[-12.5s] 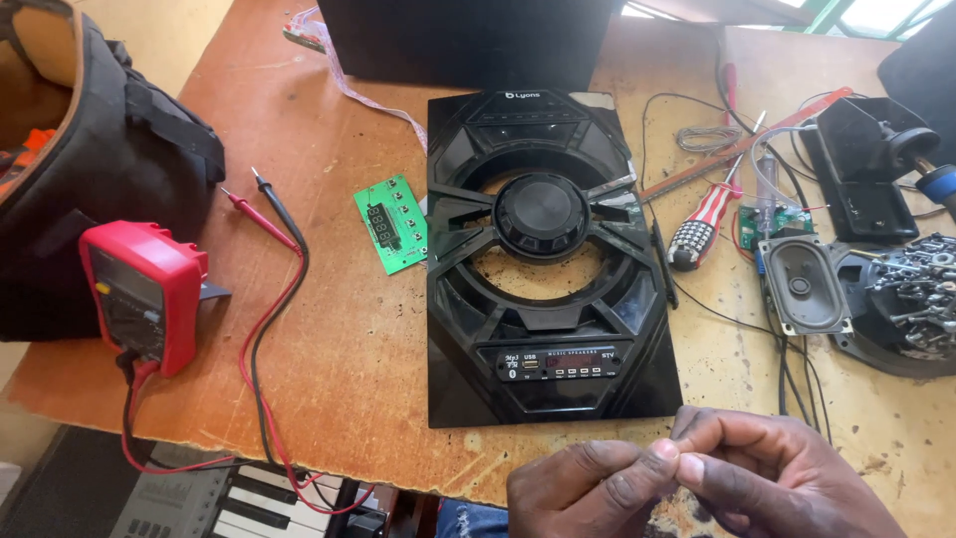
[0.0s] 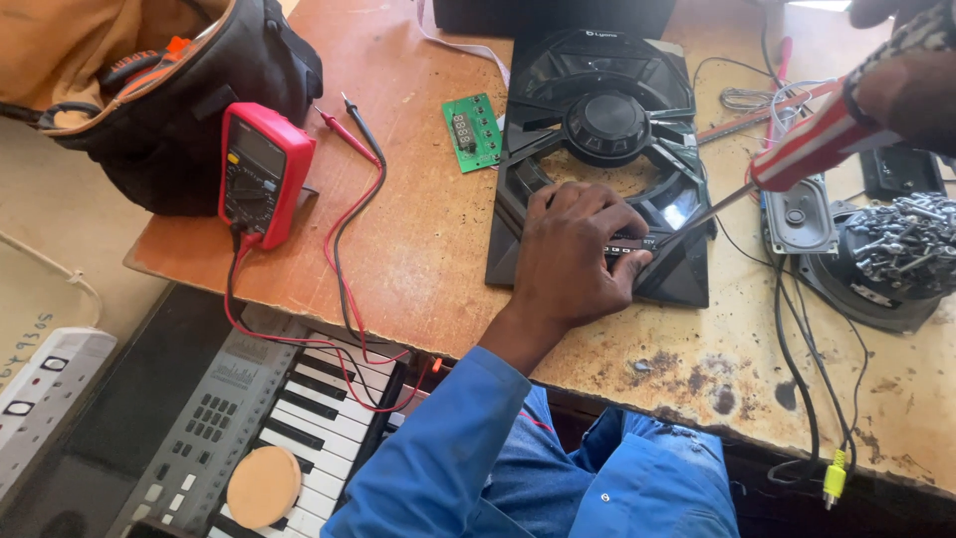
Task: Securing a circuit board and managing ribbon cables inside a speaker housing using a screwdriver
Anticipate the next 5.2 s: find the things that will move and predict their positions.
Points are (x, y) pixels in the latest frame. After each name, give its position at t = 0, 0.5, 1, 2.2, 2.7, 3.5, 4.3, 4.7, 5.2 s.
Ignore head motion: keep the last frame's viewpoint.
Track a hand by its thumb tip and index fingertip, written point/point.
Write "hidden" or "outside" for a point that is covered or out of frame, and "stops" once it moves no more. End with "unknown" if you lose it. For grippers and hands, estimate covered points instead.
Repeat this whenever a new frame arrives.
stars-and-stripes screwdriver: hidden hidden (778, 186) (782, 199) (763, 188) (845, 191) (885, 170) (847, 152) (795, 170)

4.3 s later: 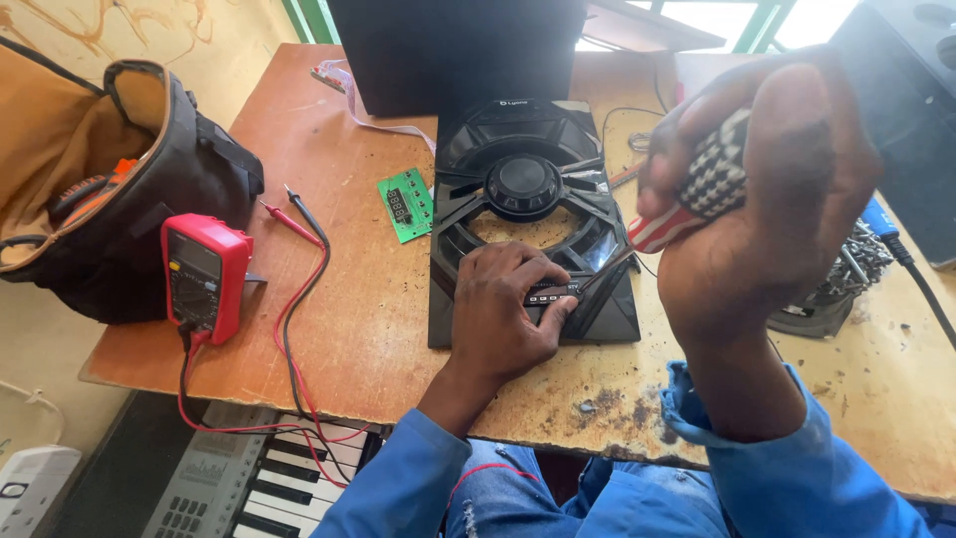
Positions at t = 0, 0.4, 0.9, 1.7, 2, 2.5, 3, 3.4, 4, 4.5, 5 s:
stars-and-stripes screwdriver: (645, 236) (627, 220) (639, 220) (617, 226) (652, 245) (639, 227) (660, 213) (587, 234) (629, 232) (610, 225) (626, 231)
right hand: (779, 85)/(693, 133) (714, 75)/(659, 144) (755, 130)/(699, 156) (783, 140)/(649, 109) (769, 106)/(709, 175) (815, 122)/(696, 124) (805, 49)/(729, 118) (679, 146)/(652, 135) (763, 78)/(691, 123) (695, 90)/(695, 84) (711, 70)/(686, 113)

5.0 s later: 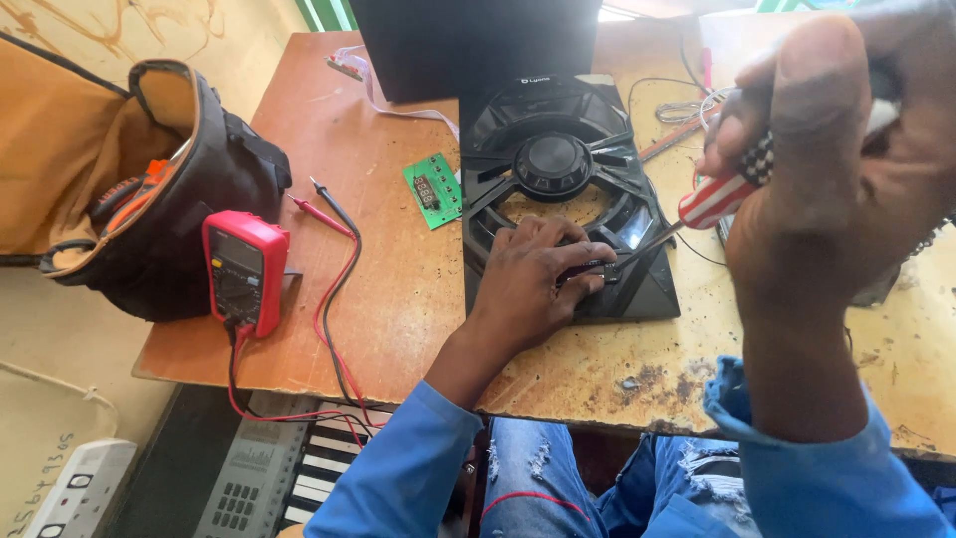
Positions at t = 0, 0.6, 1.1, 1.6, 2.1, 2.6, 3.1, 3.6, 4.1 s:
stars-and-stripes screwdriver: (696, 212) (679, 221) (655, 227) (653, 216) (692, 204) (678, 207) (664, 208) (658, 195) (668, 221)
left hand: (596, 283)/(610, 260) (593, 284)/(606, 256) (557, 293)/(606, 263) (560, 293)/(601, 265) (531, 299)/(569, 265) (529, 297)/(557, 266) stops
right hand: (801, 39)/(760, 86) (800, 79)/(760, 107) (764, 84)/(697, 109) (795, 74)/(713, 108) (756, 147)/(746, 95) (747, 157)/(724, 89) (776, 83)/(718, 96) (807, 63)/(735, 61) (744, 132)/(734, 123)

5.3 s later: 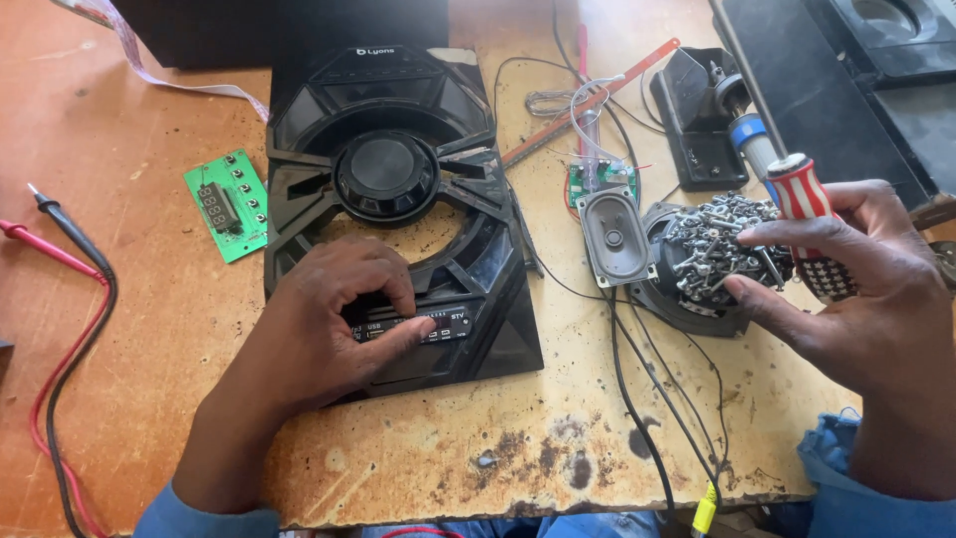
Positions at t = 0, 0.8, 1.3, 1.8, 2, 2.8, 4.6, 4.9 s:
stars-and-stripes screwdriver: (793, 178) (811, 210) (806, 225) (859, 204) (873, 202) (547, 243) hidden hidden
small metal screw: hidden hidden hidden (797, 248) (805, 258) (525, 331) (355, 242) (358, 253)
left hand: (441, 323)/(402, 328) (442, 324)/(403, 329) (444, 327)/(404, 329) (441, 327)/(401, 329) (437, 326)/(399, 330) (441, 355)/(435, 320) (332, 238)/(365, 249) (335, 247)/(364, 256)
right hand: (733, 289)/(750, 235) (762, 288)/(779, 259) (760, 286)/(776, 263) (805, 255)/(812, 241) (801, 265)/(822, 255) (518, 343)/(533, 309) unknown

